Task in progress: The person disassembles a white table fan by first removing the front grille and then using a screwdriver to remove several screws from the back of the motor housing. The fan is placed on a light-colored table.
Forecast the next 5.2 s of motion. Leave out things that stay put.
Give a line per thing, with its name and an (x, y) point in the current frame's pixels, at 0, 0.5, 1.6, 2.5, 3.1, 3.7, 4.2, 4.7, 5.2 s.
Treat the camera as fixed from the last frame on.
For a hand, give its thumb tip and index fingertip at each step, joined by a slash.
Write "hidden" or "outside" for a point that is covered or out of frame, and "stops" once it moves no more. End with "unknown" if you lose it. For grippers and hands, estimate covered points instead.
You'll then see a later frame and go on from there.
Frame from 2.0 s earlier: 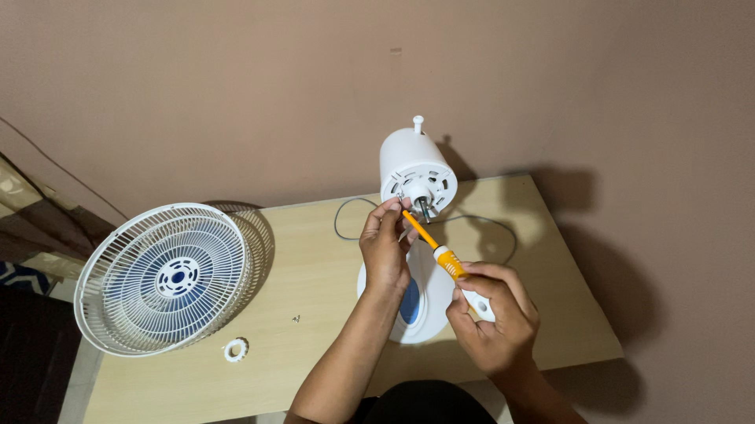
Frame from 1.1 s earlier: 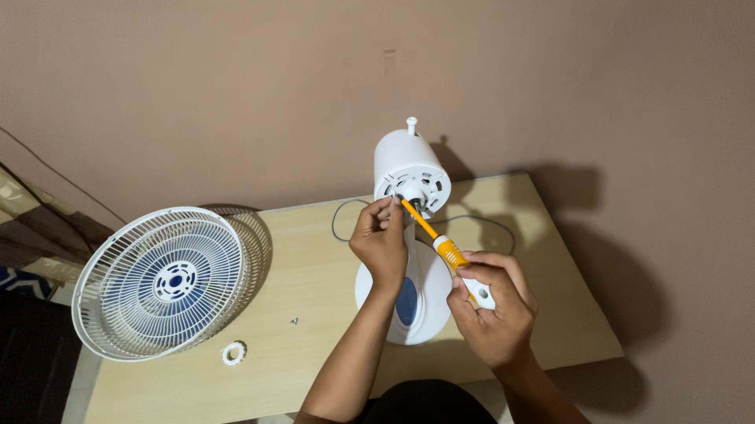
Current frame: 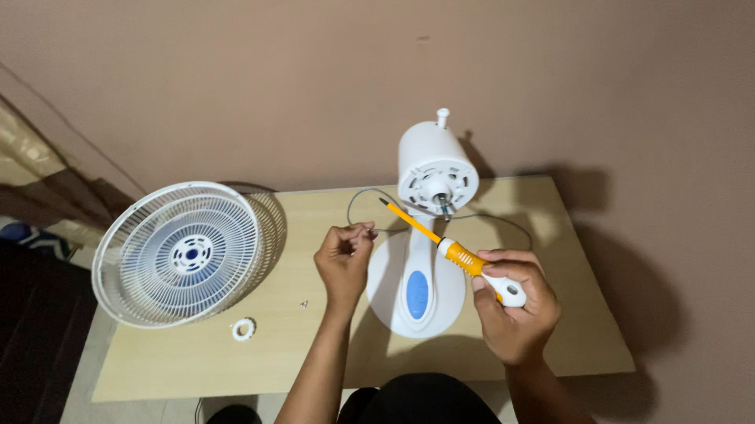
orange and white screwdriver: (452, 251) (376, 265) (375, 273) (458, 294) (506, 320) (515, 323) (517, 293) (515, 283) (526, 280)
small metal screw: (366, 233) (288, 288) (297, 290) hidden hidden hidden hidden hidden hidden
left hand: (366, 233)/(363, 234) (289, 290)/(289, 285) (297, 298)/(294, 286) (416, 267)/(425, 251) (484, 280)/(496, 270) (498, 277)/(513, 269) (521, 276)/(533, 276) (515, 265)/(527, 264) (542, 263)/(545, 245)
right hand: (479, 278)/(488, 269) (406, 277)/(409, 269) (408, 287)/(411, 280) (501, 306)/(492, 297) (503, 318)/(493, 331) (508, 310)/(491, 316) (510, 297)/(502, 301) (518, 292)/(508, 301) (504, 299)/(502, 301)

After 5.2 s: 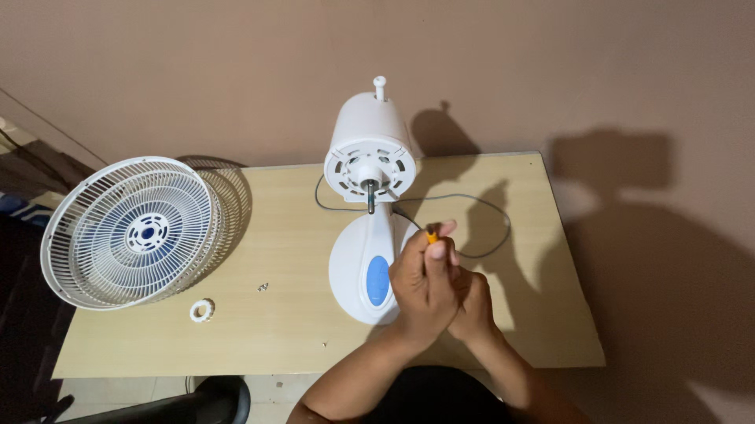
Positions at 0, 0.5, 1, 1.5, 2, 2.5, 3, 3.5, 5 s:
orange and white screwdriver: (442, 261) (484, 256) (460, 303) (442, 304) (447, 298) (456, 250) (436, 154) (438, 152) (422, 141)
white table fan body: (377, 208) (377, 208) (377, 208) (377, 208) (377, 208) (377, 208) (379, 195) (382, 195) (381, 183)
left hand: (438, 243)/(447, 224) (443, 279)/(452, 263) (426, 306)/(430, 299) (429, 305)/(427, 296) (407, 268)/(407, 262) (338, 211)/(325, 200) (347, 157)/(331, 145) (355, 165)/(341, 159) (374, 140)/(374, 121)
right hand: (431, 280)/(431, 282) (472, 268)/(469, 244) (448, 313)/(447, 298) (433, 313)/(440, 286) (426, 307)/(425, 283) (430, 257)/(429, 241) (401, 153)/(413, 133) (405, 156)/(419, 144) (390, 151)/(413, 140)

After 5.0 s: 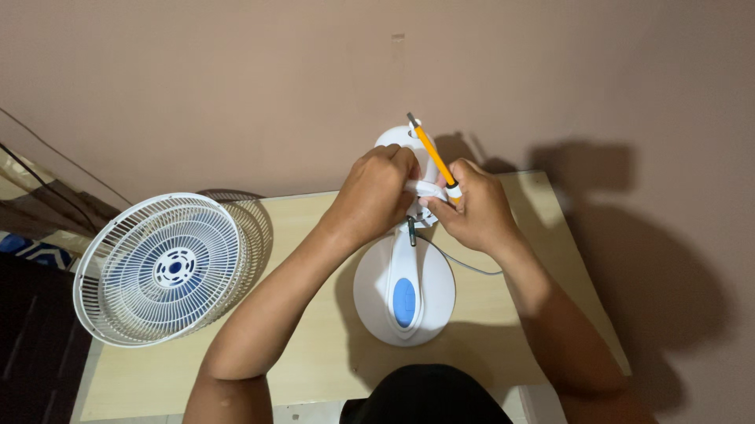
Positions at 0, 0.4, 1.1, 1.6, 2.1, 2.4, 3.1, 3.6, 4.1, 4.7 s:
orange and white screwdriver: (453, 188) (455, 190) (486, 219) (462, 274) (443, 283) (434, 268) (426, 255) (424, 254) (443, 298) (476, 284)
white table fan body: (406, 228) (406, 228) (408, 239) (403, 244) (397, 246) (397, 246) (395, 244) (394, 243) (401, 244) (417, 248)
left hand: (408, 191)/(409, 175) (407, 197)/(410, 179) (404, 211)/(399, 173) (391, 219)/(379, 190) (417, 241)/(395, 170) (414, 243)/(398, 171) (409, 246)/(407, 187) (407, 245)/(406, 185) (402, 230)/(393, 170) (411, 245)/(384, 223)
right hand: (422, 200)/(444, 189) (424, 202)/(447, 191) (459, 231)/(467, 206) (460, 277)/(455, 238) (440, 278)/(433, 237) (431, 264)/(421, 264) (420, 250)/(420, 246) (417, 253)/(411, 255) (443, 296)/(429, 294) (468, 274)/(459, 255)

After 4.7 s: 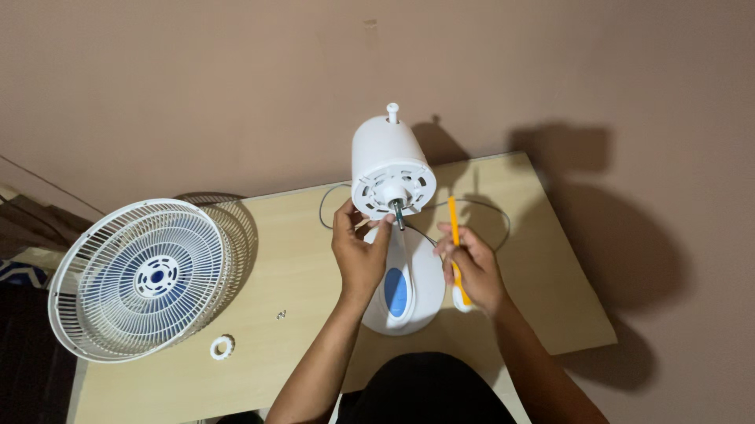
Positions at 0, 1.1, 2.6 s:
orange and white screwdriver: (457, 253) (440, 226) (427, 230)
left hand: (389, 218)/(361, 197) (372, 220)/(372, 209) (396, 206)/(404, 164)
right hand: (448, 244)/(440, 226) (415, 216)/(424, 202) (403, 220)/(414, 209)

